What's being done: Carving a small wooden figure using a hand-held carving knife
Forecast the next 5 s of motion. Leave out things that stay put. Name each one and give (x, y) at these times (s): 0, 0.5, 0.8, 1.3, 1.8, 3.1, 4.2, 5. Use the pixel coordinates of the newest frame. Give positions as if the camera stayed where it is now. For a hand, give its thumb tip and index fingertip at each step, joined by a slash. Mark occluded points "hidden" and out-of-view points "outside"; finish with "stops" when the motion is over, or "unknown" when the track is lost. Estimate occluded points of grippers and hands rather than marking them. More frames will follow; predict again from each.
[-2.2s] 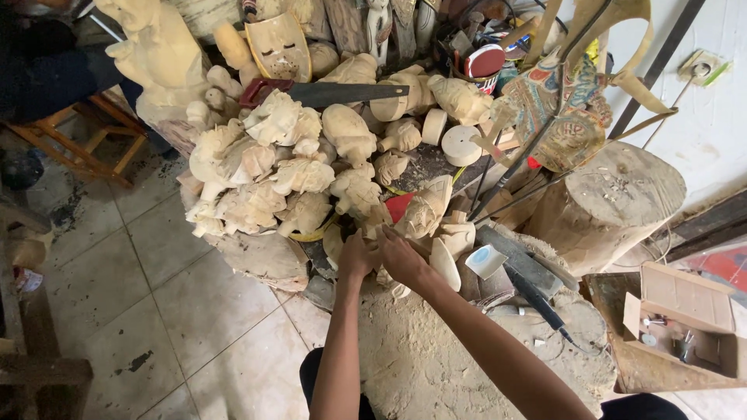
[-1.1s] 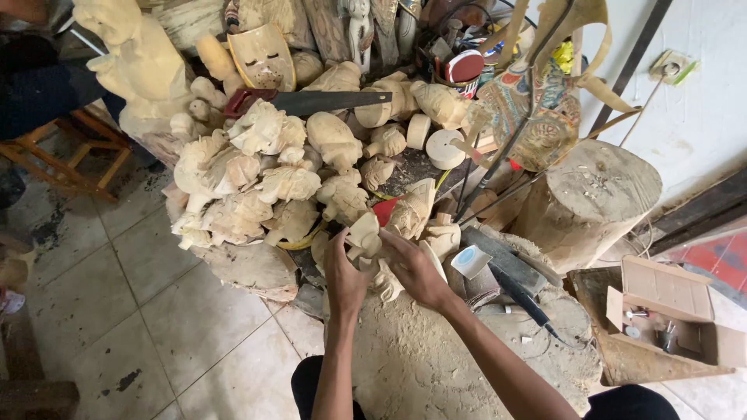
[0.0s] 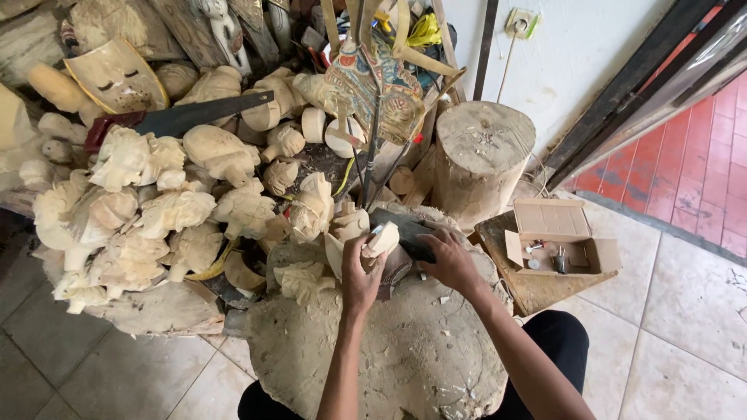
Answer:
small pale wooden figure: (379, 243) (373, 249) (371, 254) (377, 257) stops
dark hand-held carving tool: (427, 253) (422, 257) (423, 251) (421, 247) (417, 251) (418, 271) (411, 250) (417, 257)
left hand: (385, 254)/(370, 236) (380, 260)/(363, 239) (376, 264)/(365, 245) (380, 274)/(372, 254) (385, 276)/(365, 237) (392, 274)/(366, 240) stops
right hand: (418, 265)/(418, 238) (421, 270)/(416, 246) (424, 268)/(423, 241) (423, 274)/(418, 239) (428, 275)/(413, 234) (421, 290)/(419, 258) (414, 265)/(411, 238) (417, 266)/(401, 250)

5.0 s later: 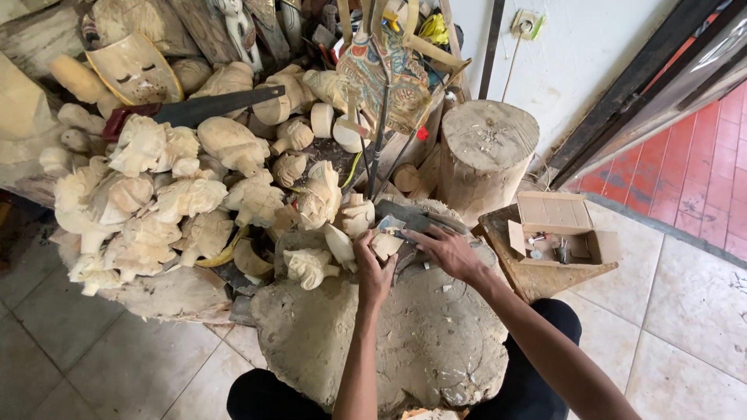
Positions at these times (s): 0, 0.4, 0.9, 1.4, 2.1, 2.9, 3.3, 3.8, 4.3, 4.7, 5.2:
dark hand-held carving tool: (421, 241) (420, 242) (419, 244) (414, 242) (416, 238) (413, 238) (411, 239) (413, 243) (412, 247) (409, 249) (404, 239)
right hand: (421, 249)/(407, 234) (426, 252)/(410, 235) (427, 253)/(408, 234) (422, 252)/(402, 233) (422, 249)/(402, 230) (419, 249)/(401, 230) (418, 252)/(401, 233) (419, 254)/(402, 235) (419, 259)/(401, 239) (415, 257)/(398, 239) (411, 252)/(391, 234)

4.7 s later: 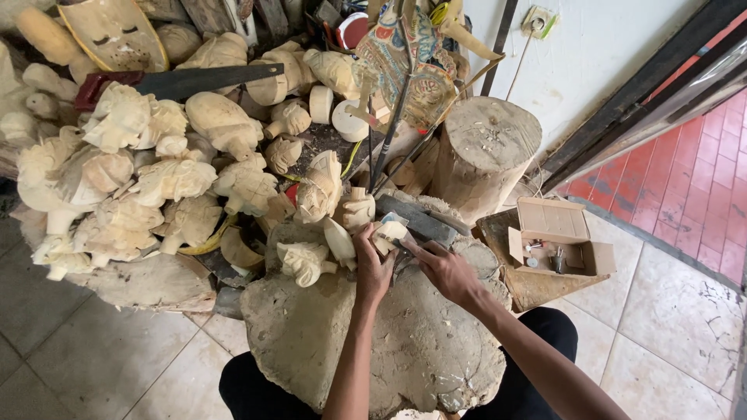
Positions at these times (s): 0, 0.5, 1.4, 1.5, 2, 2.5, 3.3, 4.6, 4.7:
dark hand-held carving tool: (416, 251) (413, 241) (418, 237) (417, 237) (420, 240) (416, 241) (412, 248) (423, 226) (422, 226)
right hand: (421, 260)/(404, 239) (419, 256)/(399, 235) (422, 245)/(408, 230) (424, 246)/(412, 230) (427, 251)/(415, 231) (420, 253)/(408, 230) (415, 260)/(403, 237) (426, 233)/(415, 215) (425, 233)/(415, 216)

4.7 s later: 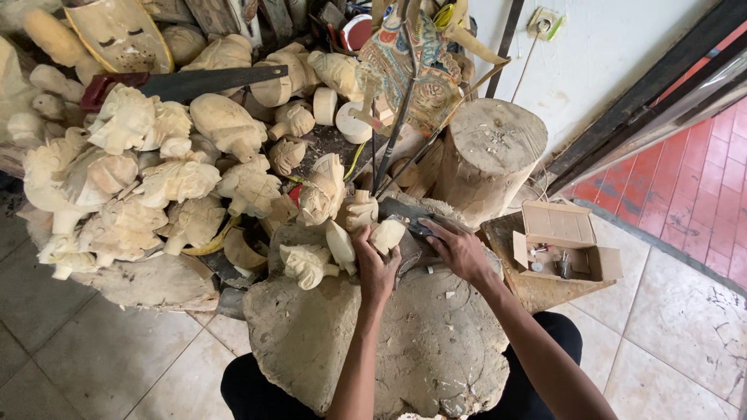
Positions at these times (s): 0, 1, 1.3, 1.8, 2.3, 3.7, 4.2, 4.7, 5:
right hand: (428, 238)/(418, 220) (426, 239)/(415, 221) (425, 239)/(414, 221) (424, 240)/(414, 222) (424, 240)/(413, 223) (418, 239)/(410, 223) (416, 244)/(408, 231) stops

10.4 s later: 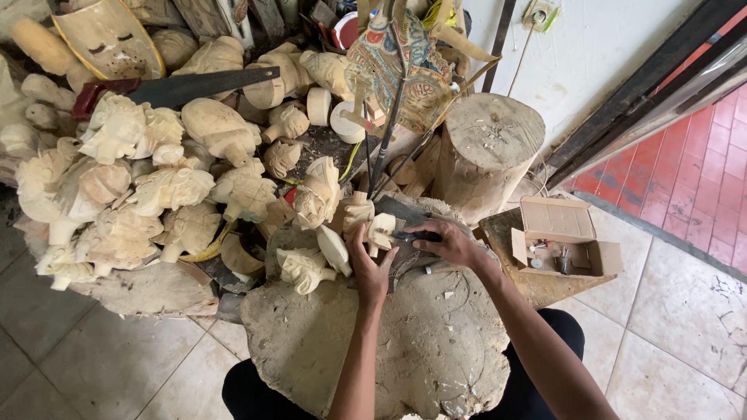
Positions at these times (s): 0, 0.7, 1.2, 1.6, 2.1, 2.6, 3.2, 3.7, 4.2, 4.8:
left hand: (400, 247)/(363, 225) (400, 248)/(363, 225) (400, 249)/(362, 225) (399, 248)/(362, 224) (395, 244)/(360, 223) (395, 244)/(364, 220) (389, 241)/(362, 223) (389, 241)/(362, 223) (386, 241)/(362, 219) (380, 241)/(368, 209)
right hand: (414, 242)/(407, 230) (413, 246)/(407, 236) (411, 247)/(405, 235) (411, 242)/(407, 230) (412, 241)/(409, 229) (412, 237)/(409, 225) (417, 232)/(407, 221) stops

